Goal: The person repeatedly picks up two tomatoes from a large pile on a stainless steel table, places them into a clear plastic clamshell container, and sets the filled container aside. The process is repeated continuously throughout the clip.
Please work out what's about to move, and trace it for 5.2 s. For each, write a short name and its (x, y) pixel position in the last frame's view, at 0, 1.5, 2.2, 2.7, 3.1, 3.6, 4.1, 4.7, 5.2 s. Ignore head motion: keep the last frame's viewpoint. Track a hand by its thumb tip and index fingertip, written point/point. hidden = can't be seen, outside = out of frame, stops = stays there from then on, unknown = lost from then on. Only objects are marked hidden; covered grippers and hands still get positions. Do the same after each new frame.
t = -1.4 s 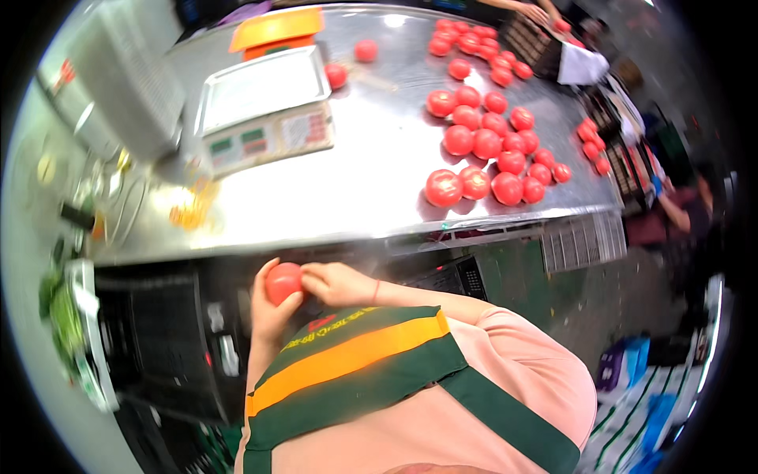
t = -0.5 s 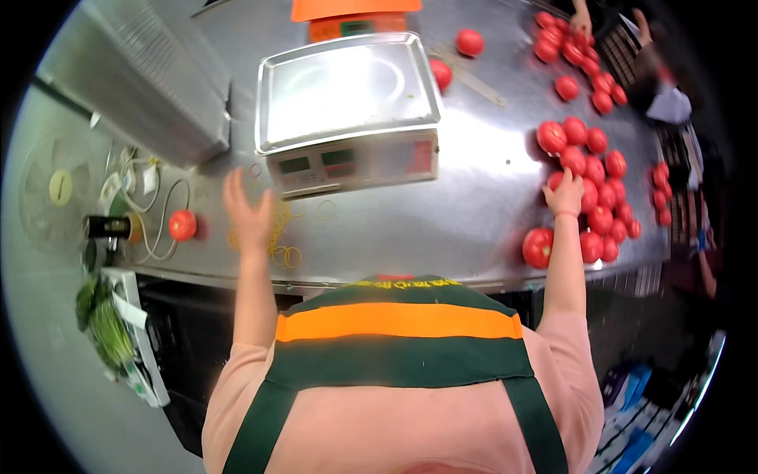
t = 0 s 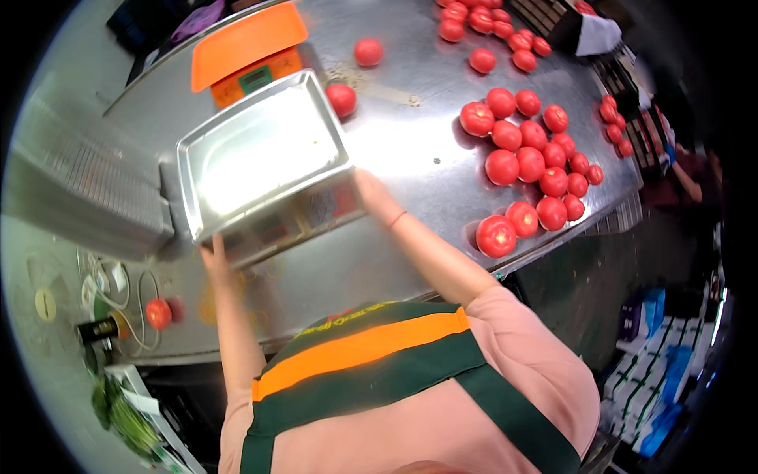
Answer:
digital scale with steel tray: (272, 168) (280, 187) stops
red tomato: (340, 100) (341, 104) (312, 157) stops
stack of clear clamshell containers: hidden hidden hidden hidden hidden (56, 124) (25, 158) hidden (116, 159)
left hand: (214, 233)/(205, 225) (259, 185)/(234, 162) (142, 151)/(106, 131) (25, 197)/(17, 213) (51, 197)/(58, 189) (48, 211)/(60, 198) (40, 243)/(38, 226) unknown
right hand: (352, 173)/(343, 173) (349, 122)/(350, 85) (338, 160)/(333, 124) (249, 62)/(234, 31) unknown

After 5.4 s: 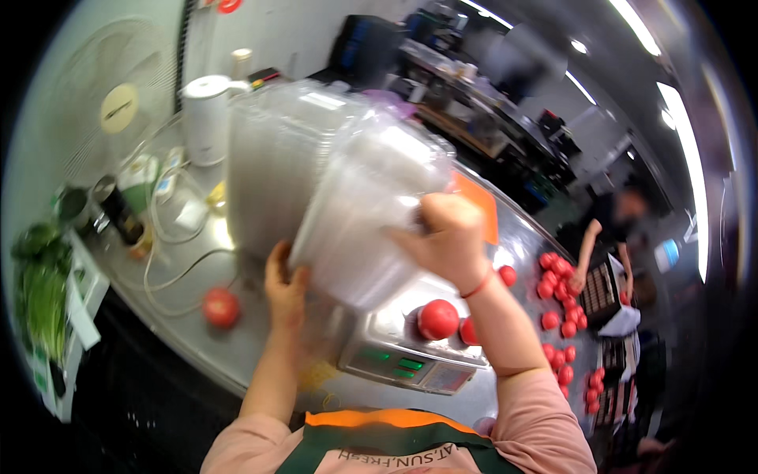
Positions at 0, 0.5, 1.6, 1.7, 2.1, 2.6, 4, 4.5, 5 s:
red tomato: (438, 319) (438, 319) (438, 319) (438, 314) (490, 353) (492, 393) stops
red tomato: hidden hidden (549, 429) (549, 429) (549, 429) (550, 424) (443, 313) stops
stack of clear clamshell containers: (370, 213) (339, 214) (364, 198) stops
left hand: (302, 264)/(283, 243) (274, 267)/(270, 256) (402, 292)/(426, 260) (409, 311)/(424, 276) (463, 368)/(469, 321) (470, 406)/(496, 382) (320, 143)/(315, 133) (294, 138)/(300, 130) (406, 298)/(425, 271)
right hand: (390, 234)/(428, 230) (341, 270)/(364, 264) (513, 407)/(515, 403) (508, 402)/(512, 397) (521, 397)/(526, 393) (547, 420)/(549, 424) (433, 422)/(427, 417) (419, 423)/(414, 419) (474, 394)/(470, 393)

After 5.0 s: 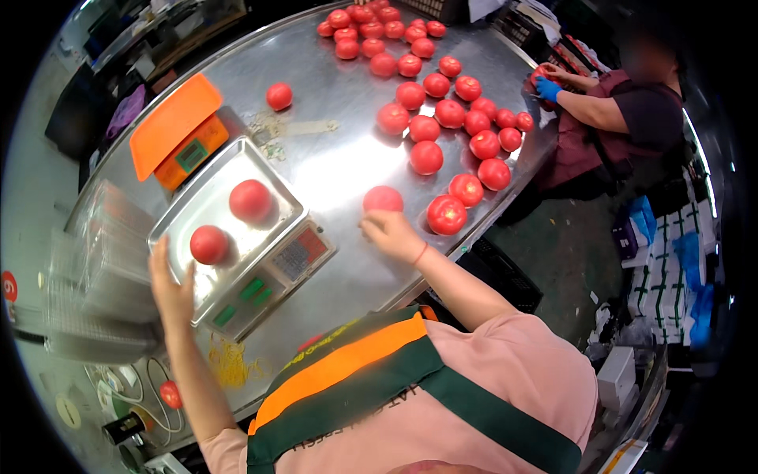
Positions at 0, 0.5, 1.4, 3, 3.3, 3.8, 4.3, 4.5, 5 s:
red tomato: (208, 244) (274, 235) (363, 172) stops
red tomato: (424, 129) (424, 129) (417, 131) (208, 250) (208, 250) (208, 250) (208, 250) (208, 250) (216, 239)
stack of clear clamshell containers: (116, 249) (116, 249) (116, 249) (116, 249) (116, 249) (120, 268) (123, 275) stops
clear clamshell container with label: hidden hidden hidden hidden (157, 271) (310, 262) (303, 279) (283, 295) (297, 313)
left hand: (188, 264)/(167, 237) (286, 251)/(265, 213) (327, 278)/(314, 248) (77, 253)/(76, 250) (235, 278)/(239, 263) (127, 255)/(95, 259) (133, 271)/(106, 266) (175, 291)/(165, 281) (233, 235)/(204, 215)
right hand: (361, 227)/(359, 229) (306, 247)/(289, 241) (418, 131)/(422, 115) (361, 275)/(357, 275) (352, 250)/(340, 231) (359, 234)/(354, 231) (365, 226)/(359, 225) (338, 236)/(334, 235) (265, 205)/(254, 167)

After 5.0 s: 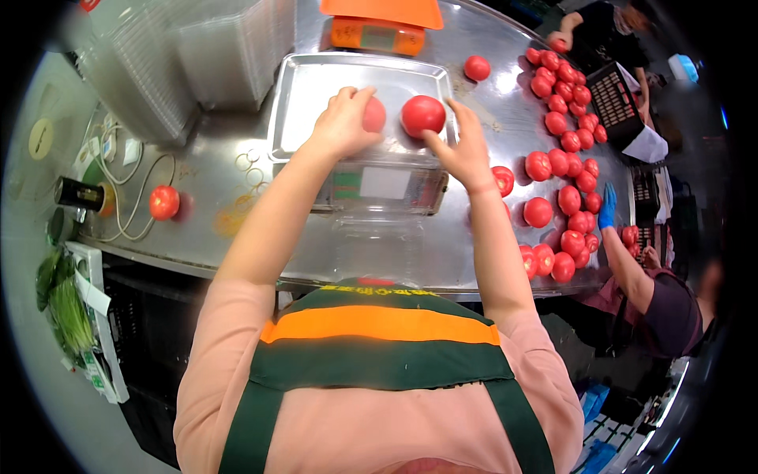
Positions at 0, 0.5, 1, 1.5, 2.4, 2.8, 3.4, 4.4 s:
red tomato: (423, 116) (449, 186) (400, 247) (406, 250) (290, 290) (297, 299) (224, 357) hidden
red tomato: (368, 115) (373, 185) (366, 242) (362, 245) (260, 241) (282, 246) (202, 331) hidden
clear clamshell container with label: (379, 225) (379, 225) (379, 225) (382, 254) (260, 270) (271, 277) (202, 345) (238, 321)
yellow rubber band: hidden hidden hidden hidden hidden (254, 278) (222, 344) hidden
left hand: (376, 126)/(367, 88) (333, 150)/(380, 161) (366, 258)/(368, 217) (356, 274)/(336, 243) (239, 265)/(262, 246) (270, 257)/(302, 243) (204, 344)/(206, 335) (188, 272)/(194, 280)
right hand: (430, 132)/(449, 101) (486, 182)/(444, 162) (409, 258)/(416, 231) (432, 284)/(425, 263) (288, 247)/(283, 238) (207, 166)/(196, 187) (304, 264)/(295, 262) (312, 250)/(305, 246)

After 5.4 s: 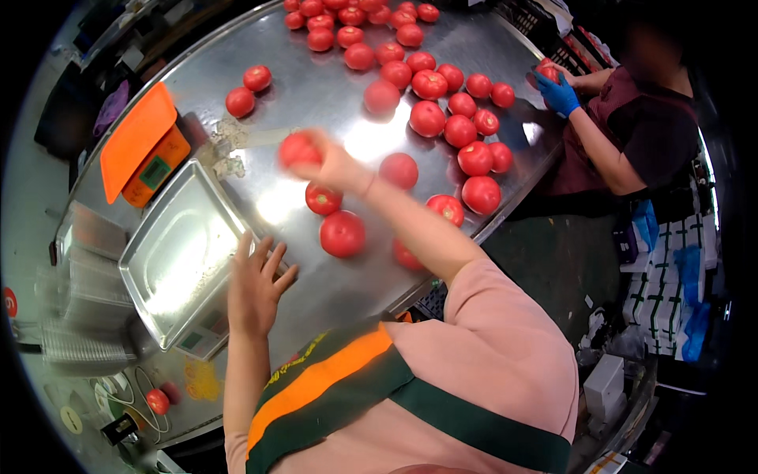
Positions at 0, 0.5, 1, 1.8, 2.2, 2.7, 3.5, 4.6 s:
red tomato: (300, 153) (184, 269) (186, 261) (186, 261) (186, 261) (180, 250) (266, 354) (274, 348)
red tomato: (398, 172) (395, 161) (223, 228) (231, 216) (231, 216) (219, 211) (292, 335) (298, 332)
clear clamshell container with label: hidden hidden hidden hidden (252, 328) (247, 349) (247, 349) (258, 350)
left hand: (234, 256)/(255, 234) (201, 272)/(171, 249) (82, 297)/(70, 286) (45, 296)/(42, 293) (289, 367)/(292, 358) (192, 261)/(168, 238) (279, 362)/(240, 343) (286, 357)/(248, 337)
right hand: (291, 176)/(296, 142) (388, 177)/(395, 144) (223, 234)/(207, 203) (321, 238)/(315, 233) (284, 231)/(279, 222) (209, 238)/(209, 197) (309, 354)/(269, 331) (314, 349)/(284, 328)

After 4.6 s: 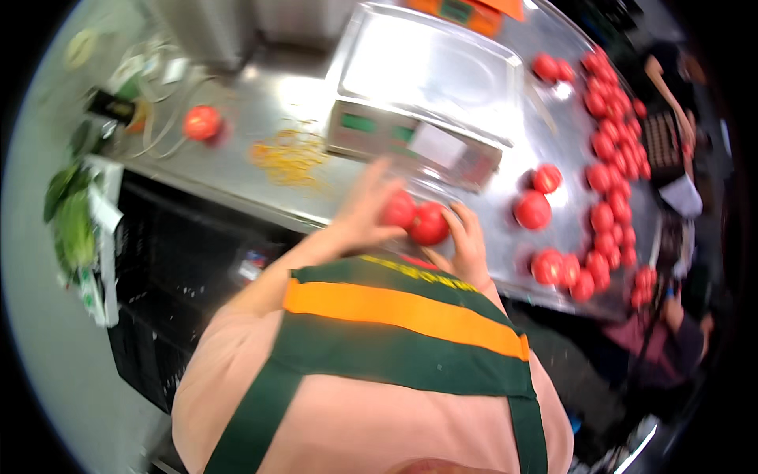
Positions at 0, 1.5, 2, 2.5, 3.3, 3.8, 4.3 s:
red tomato: (397, 211) (261, 173) (408, 266) (499, 322) hidden hidden hidden
red tomato: (428, 224) (285, 224) (386, 270) (471, 339) hidden hidden hidden
clear clamshell container with label: (417, 201) (272, 198) (413, 270) (503, 344) (491, 301) hidden hidden
left hand: (401, 229)/(398, 180) (237, 189)/(271, 172) (423, 230)/(433, 220) (473, 343)/(496, 316) (457, 286)/(481, 268) (477, 299)/(506, 275) (462, 226)/(486, 195)
right hand: (430, 249)/(447, 212) (314, 196)/(316, 191) (479, 260)/(445, 197) (477, 354)/(485, 332) (484, 309)/(482, 305) (507, 209)/(535, 188) (515, 167)/(532, 159)

